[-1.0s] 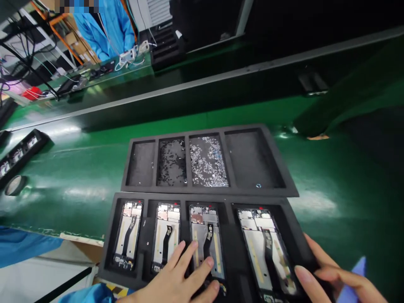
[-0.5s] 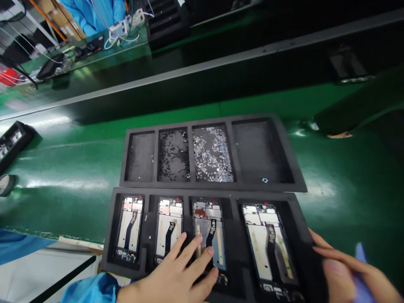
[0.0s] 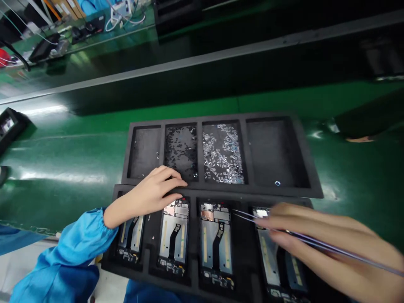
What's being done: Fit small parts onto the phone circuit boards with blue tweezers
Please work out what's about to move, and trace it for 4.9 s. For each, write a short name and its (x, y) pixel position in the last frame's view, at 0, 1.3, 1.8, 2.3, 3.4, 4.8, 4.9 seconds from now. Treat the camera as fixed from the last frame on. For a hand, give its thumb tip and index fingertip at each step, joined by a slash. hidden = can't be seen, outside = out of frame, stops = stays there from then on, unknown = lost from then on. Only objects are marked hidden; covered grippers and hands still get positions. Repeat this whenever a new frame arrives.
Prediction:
blue tweezers: (316, 242) (246, 201) (282, 232) (226, 246) (239, 206) (247, 221) (245, 217)
left hand: (179, 194)/(185, 186) (187, 198)/(189, 181) (195, 196)/(192, 190) (205, 223)/(215, 222) (208, 239)/(211, 211) (205, 223)/(204, 207) (205, 220)/(206, 209)
right hand: (258, 228)/(241, 222) (229, 205)/(222, 200) (246, 219)/(243, 220) (261, 280)/(235, 268) (221, 206)/(220, 207) (223, 219)/(219, 220) (223, 216)/(219, 219)

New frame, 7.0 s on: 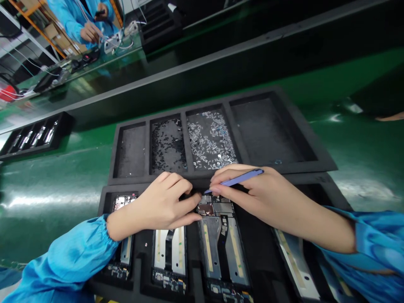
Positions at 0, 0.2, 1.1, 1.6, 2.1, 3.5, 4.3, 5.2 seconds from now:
blue tweezers: (235, 181) (236, 181) (385, 182) (370, 182) (387, 182) (257, 136) (251, 158) (348, 176)
left hand: (202, 218)/(198, 197) (202, 217)/(198, 197) (202, 223)/(213, 203) (290, 255)/(289, 211) (272, 244)/(286, 211) (294, 237)/(300, 189) (275, 255)/(290, 214) (261, 244)/(270, 197)
right hand: (213, 185)/(214, 192) (215, 185)/(214, 192) (339, 177)/(335, 177) (333, 180)/(332, 177) (349, 177)/(343, 174) (234, 140)/(231, 144) (237, 159)/(223, 155) (307, 181)/(297, 182)

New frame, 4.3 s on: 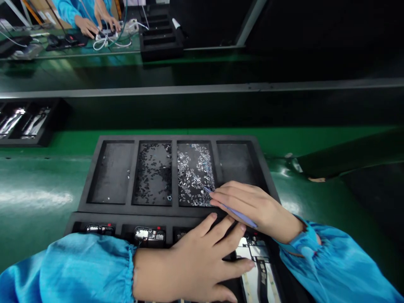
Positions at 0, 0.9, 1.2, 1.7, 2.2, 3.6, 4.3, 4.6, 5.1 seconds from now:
blue tweezers: (232, 210) (298, 243) (295, 246) (301, 240) (304, 243) (284, 240) (204, 223) (212, 206) (211, 191)
left hand: (239, 298)/(253, 260) (229, 286)/(240, 241) (238, 273)/(239, 236) (236, 267)/(239, 238) (231, 262)/(237, 237) (148, 237)/(161, 220) (144, 228)/(159, 218) stops
right hand: (220, 206)/(209, 201) (271, 242)/(264, 240) (277, 247)/(265, 243) (273, 242)/(262, 241) (272, 243)/(263, 244) (252, 238)/(239, 226) (194, 214)/(186, 212) (197, 204)/(192, 201) (196, 190)/(202, 207)

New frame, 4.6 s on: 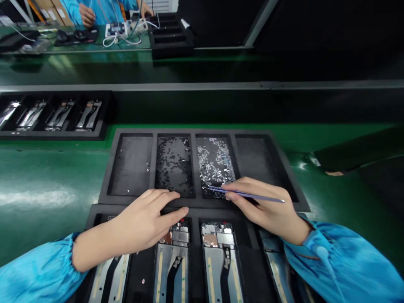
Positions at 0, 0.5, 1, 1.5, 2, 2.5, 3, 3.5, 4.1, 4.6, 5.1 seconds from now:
blue tweezers: (246, 194) (241, 180) (242, 177) (240, 180) (240, 252) (197, 270) (211, 206) (191, 201) (130, 218) (124, 217) (128, 213)
left hand: (169, 220)/(187, 209) (168, 220)/(185, 209) (169, 218)/(186, 209) (169, 219)/(185, 209) (174, 221)/(181, 205) (158, 233)/(170, 230) (153, 213)/(162, 198) (136, 208)/(150, 192) (112, 189)/(118, 177) (106, 219)/(109, 217) (110, 230)/(114, 223)
right hand: (227, 193)/(222, 190) (225, 180)/(230, 197) (227, 178)/(224, 185) (226, 180)/(227, 194) (229, 239)/(209, 231) (207, 274)/(181, 260) (199, 205)/(193, 211) (171, 201)/(179, 220) (119, 215)/(126, 231) (109, 218)/(122, 230) (111, 215)/(122, 222)

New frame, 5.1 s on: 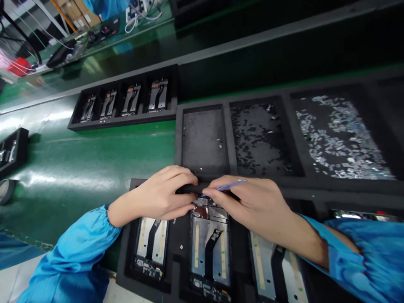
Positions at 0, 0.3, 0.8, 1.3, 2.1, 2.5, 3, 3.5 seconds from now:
blue tweezers: (224, 188) (234, 206) (241, 245) (233, 247) (234, 198) (228, 198) (227, 201) (234, 187)
black foam tray of four phones: (121, 101) (121, 101) (121, 101) (121, 101) (121, 101) (121, 99) (105, 103) (101, 145)
left hand: (194, 207)/(193, 200) (192, 209)/(194, 202) (193, 203)/(196, 202) (193, 202)/(197, 203) (165, 160)/(170, 157) (134, 123)/(134, 112) (108, 134)/(110, 124) (114, 177)/(121, 168)
right hand: (206, 188)/(212, 198) (213, 201)/(212, 202) (222, 229)/(208, 222) (228, 241)/(210, 238) (219, 195)/(218, 205) (215, 195)/(216, 209) (213, 202)/(211, 202) (217, 189)/(226, 207)

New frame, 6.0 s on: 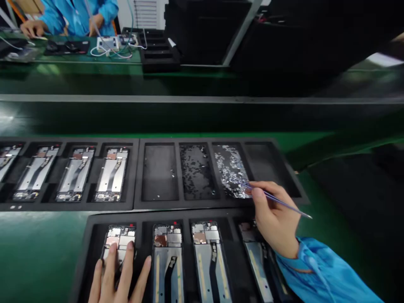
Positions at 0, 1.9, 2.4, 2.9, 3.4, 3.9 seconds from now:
blue tweezers: (278, 201) (259, 222) (205, 220) (200, 230) (200, 229) (206, 226)
right hand: (253, 186)/(249, 184) (240, 209)/(235, 201) (189, 224)/(185, 229) (181, 230)/(177, 233) (181, 230)/(177, 232) (185, 230)/(180, 229)

